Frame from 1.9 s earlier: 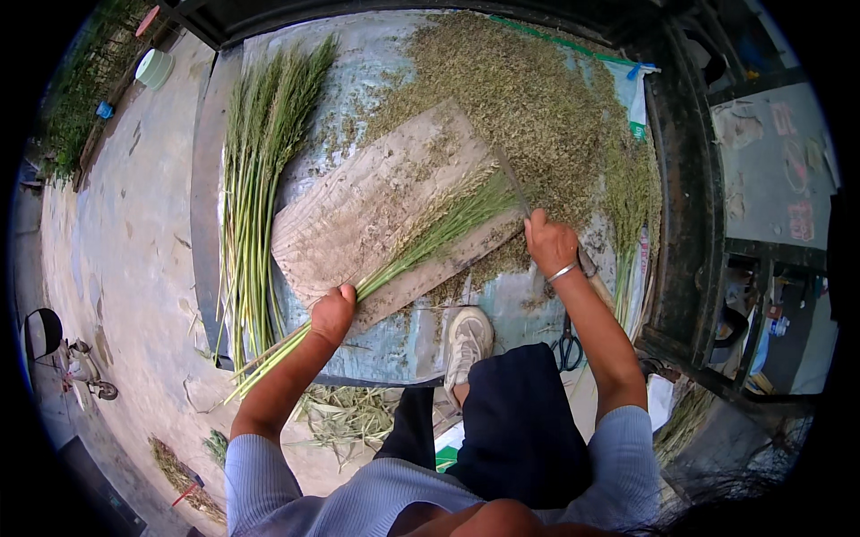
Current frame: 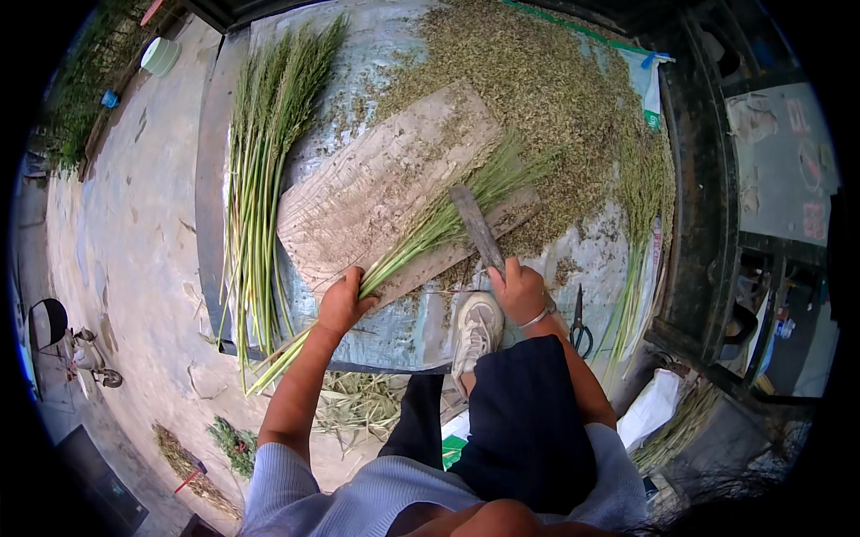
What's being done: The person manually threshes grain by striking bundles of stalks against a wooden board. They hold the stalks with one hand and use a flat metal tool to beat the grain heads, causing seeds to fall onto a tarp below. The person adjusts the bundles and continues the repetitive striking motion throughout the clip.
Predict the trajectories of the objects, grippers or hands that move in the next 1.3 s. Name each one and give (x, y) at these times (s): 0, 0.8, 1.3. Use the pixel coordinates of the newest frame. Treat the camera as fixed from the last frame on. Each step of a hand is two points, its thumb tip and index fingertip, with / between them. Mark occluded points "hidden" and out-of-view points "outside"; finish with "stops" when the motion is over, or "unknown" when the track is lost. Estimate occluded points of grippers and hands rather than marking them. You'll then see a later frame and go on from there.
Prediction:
bundle of green grain stalks: (400, 255) (441, 289) (435, 285)
flat metal blade: (480, 232) (505, 252) (496, 249)
left hand: (374, 300)/(361, 277) (406, 321)/(411, 329) (411, 319)/(417, 327)
right hand: (494, 268)/(511, 267) (505, 287)/(520, 284) (498, 283)/(513, 276)

